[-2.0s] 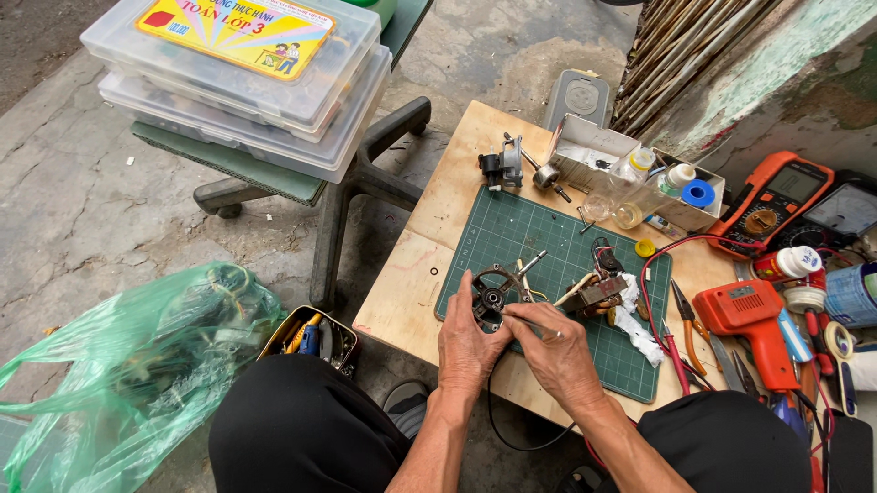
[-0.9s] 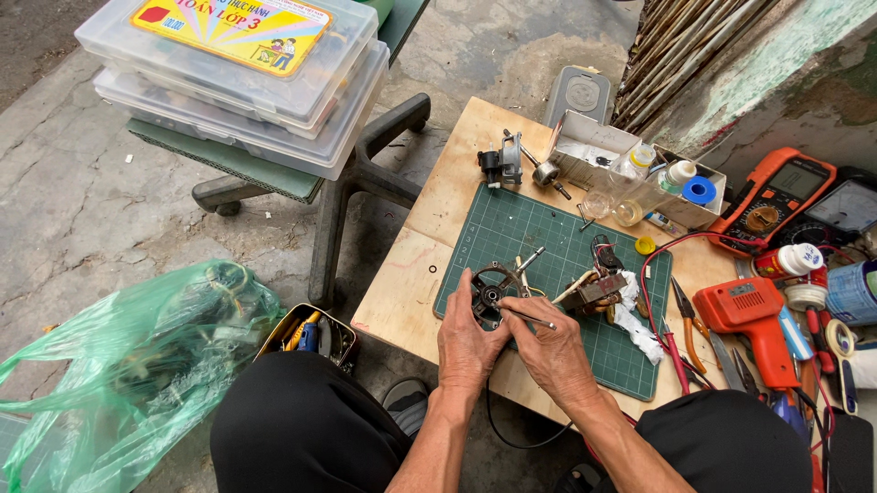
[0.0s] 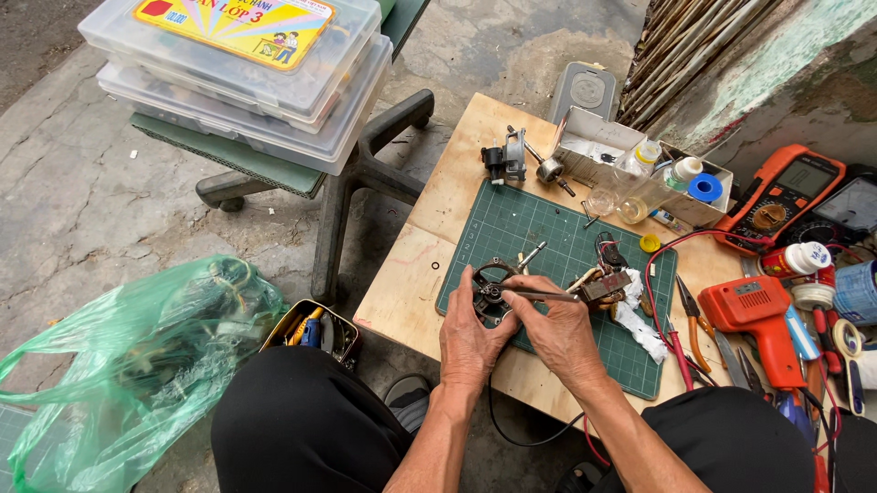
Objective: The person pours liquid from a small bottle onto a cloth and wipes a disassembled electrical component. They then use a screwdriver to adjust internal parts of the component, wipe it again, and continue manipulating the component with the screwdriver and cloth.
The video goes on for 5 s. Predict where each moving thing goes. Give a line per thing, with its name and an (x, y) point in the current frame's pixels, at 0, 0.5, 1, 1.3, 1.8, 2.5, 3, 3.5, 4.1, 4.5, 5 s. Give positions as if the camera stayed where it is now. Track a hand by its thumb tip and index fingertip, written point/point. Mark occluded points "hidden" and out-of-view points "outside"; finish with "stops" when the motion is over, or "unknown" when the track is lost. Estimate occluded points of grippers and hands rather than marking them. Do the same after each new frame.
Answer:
metal tweezers: (539, 294) (534, 295) (536, 290) (535, 291) (532, 291) (537, 286) (536, 287) (523, 302) (539, 286) (532, 293) (547, 279)

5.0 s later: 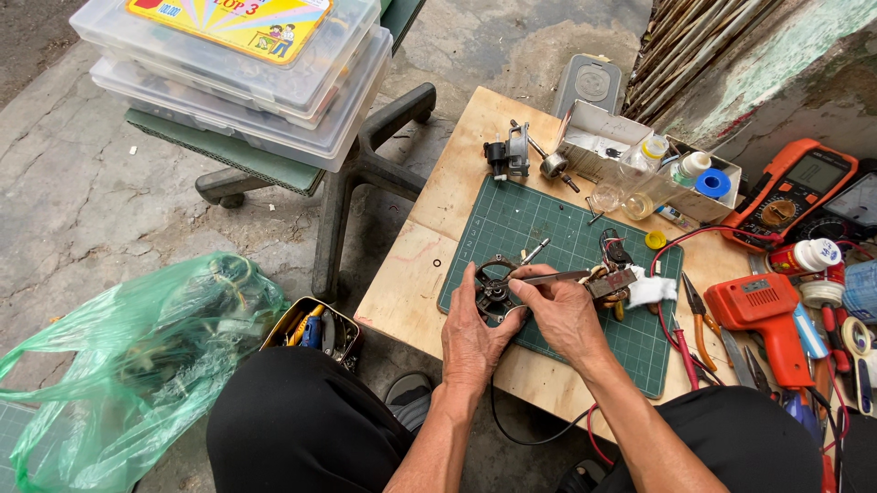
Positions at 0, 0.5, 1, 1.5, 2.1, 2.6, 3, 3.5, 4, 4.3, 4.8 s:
metal tweezers: (551, 277) (552, 279) (531, 298) (541, 288) (554, 285) (546, 289) (537, 296) stops
right hand: (512, 282)/(511, 274) (513, 284)/(512, 271) (502, 297)/(499, 286) (511, 285)/(510, 275) (521, 282)/(521, 275) (508, 287)/(510, 277) stops

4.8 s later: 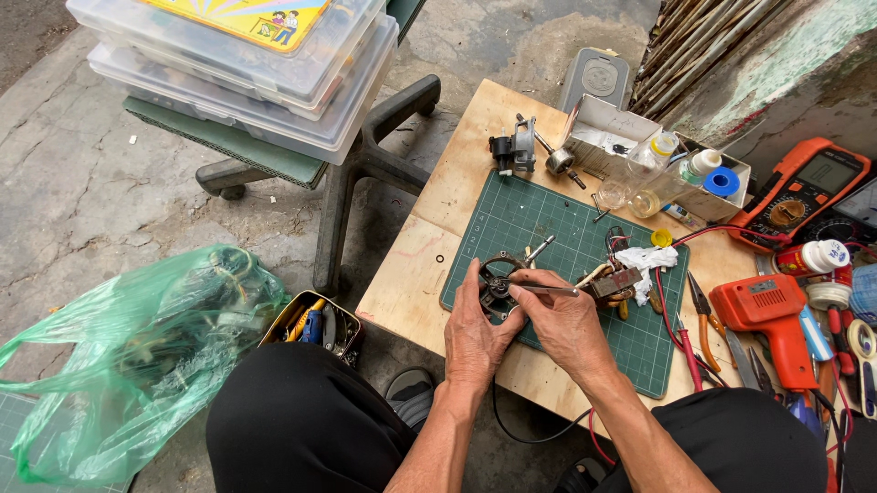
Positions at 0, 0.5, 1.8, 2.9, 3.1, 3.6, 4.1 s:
round metal motor housing: (499, 288) (500, 286) (499, 285) (507, 279) (512, 278) (506, 271) (506, 271)
metal tweezers: (544, 289) (533, 306) (562, 289) (703, 304) (693, 303) (815, 363) (809, 384)
small white tissue wad: (643, 285) (643, 285) (643, 285) (643, 285) (647, 282) (704, 306) (681, 326)
left hand: (524, 308)/(477, 260) (516, 306)/(475, 258) (526, 307)/(474, 257) (533, 283)/(472, 252) (527, 276)/(469, 248) (675, 312)/(676, 336) (674, 313)/(680, 319)
right hand: (512, 288)/(509, 280) (510, 301)/(502, 296) (532, 287)/(528, 279) (673, 295)/(668, 291) (671, 294)/(663, 291) (778, 340)/(766, 334) (772, 362)/(762, 357)

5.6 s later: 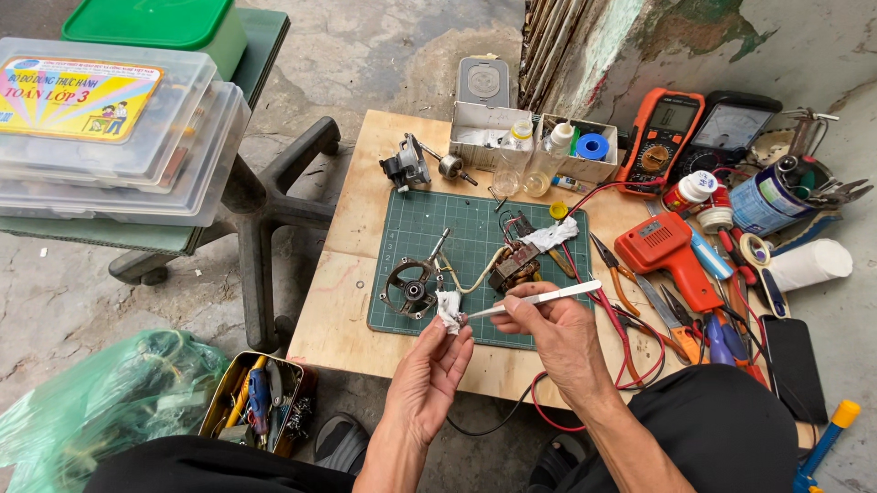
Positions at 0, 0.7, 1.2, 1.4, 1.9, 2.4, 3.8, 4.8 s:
metal tweezers: (537, 299) (534, 306) (535, 303) (530, 309) (539, 322) (528, 323) (529, 308) (455, 295)
small white tissue wad: (449, 311) (464, 317) (459, 321) (451, 321) (448, 326) (455, 319) (463, 291) (423, 293)
left hand: (441, 326)/(446, 314) (467, 332)/(468, 318) (463, 333)/(463, 330) (454, 331)/(450, 323) (445, 326)/(443, 310) (449, 330)/(449, 309) (439, 287)/(398, 258) (442, 314)/(396, 268)
right hand: (507, 300)/(505, 299) (500, 307)/(498, 309) (514, 302)/(513, 298) (500, 312)/(495, 309) (494, 330)/(487, 318) (491, 328)/(483, 313) (494, 306)/(489, 294) (435, 298)/(429, 293)

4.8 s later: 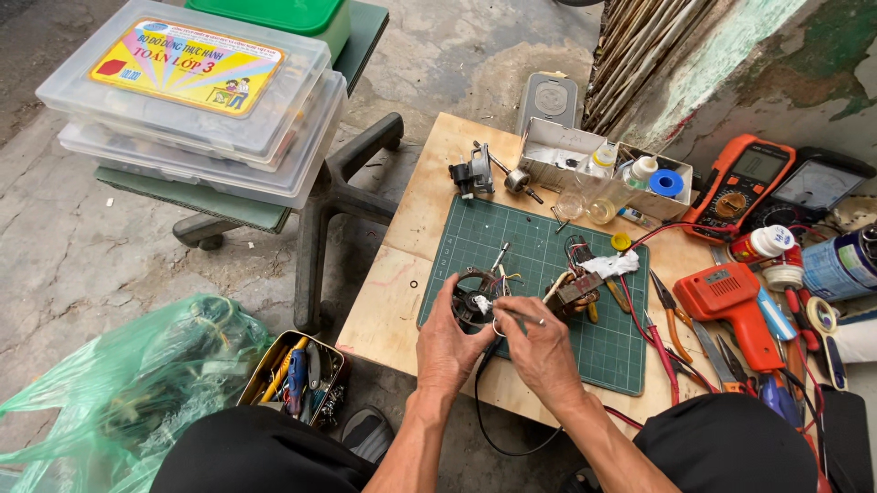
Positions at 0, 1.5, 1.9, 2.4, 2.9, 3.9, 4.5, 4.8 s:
metal tweezers: (518, 314) (528, 283) (533, 303) (532, 312) (511, 301) (530, 299) (554, 293) (552, 294)
right hand: (497, 313)/(492, 306) (504, 281)/(503, 281) (508, 300)/(507, 297) (506, 308)/(502, 311) (489, 297)/(487, 295) (508, 294)/(503, 294) (529, 286)/(532, 287) (534, 286)/(533, 292)

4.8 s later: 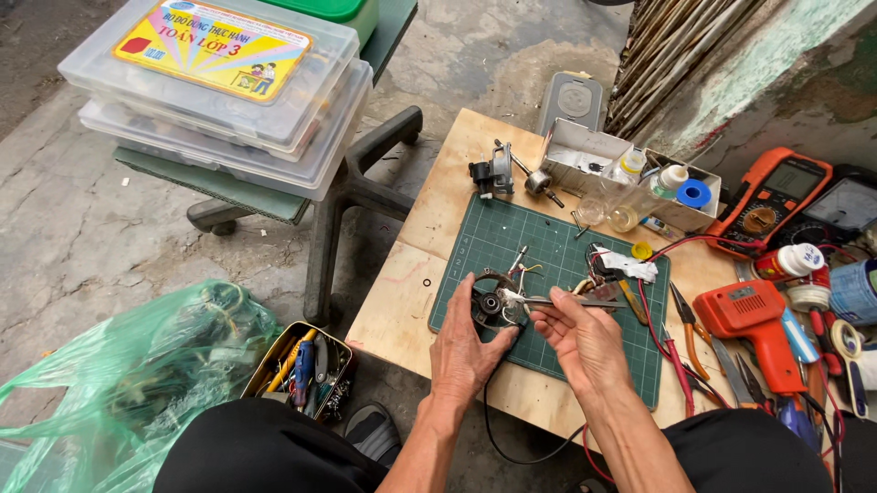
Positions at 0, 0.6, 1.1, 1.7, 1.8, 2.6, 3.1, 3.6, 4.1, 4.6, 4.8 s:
round metal motor housing: (493, 301) (507, 285) (507, 285) (507, 285) (507, 285) (507, 285) (505, 293) (497, 298) (494, 298) (513, 296) (520, 298)
metal tweezers: (571, 301) (550, 308) (605, 319) (590, 345) (589, 344) (582, 347) (556, 284) (537, 311) (529, 303) (563, 307) (577, 306)
small white tissue wad: (510, 299) (515, 308) (501, 306) (513, 317) (510, 316) (509, 310) (511, 282) (500, 301) (501, 290) (518, 291) (525, 288)
left hand: (514, 334)/(470, 273) (498, 302)/(521, 296) (488, 305)/(488, 296) (484, 304)/(501, 295) (489, 308)/(498, 297) (493, 312)/(496, 298) (535, 330)/(482, 259) (531, 330)/(482, 271) (527, 333)/(479, 275) (544, 336)/(483, 270) (537, 338)/(491, 285)
right hand: (553, 291)/(551, 298) (555, 299)/(552, 301) (569, 319)/(564, 307) (543, 340)/(540, 331) (542, 339)/(540, 328) (536, 341)/(531, 329) (528, 280)/(525, 275) (516, 309)/(512, 303) (505, 297)/(500, 295) (536, 298)/(531, 295) (546, 297)/(544, 292)

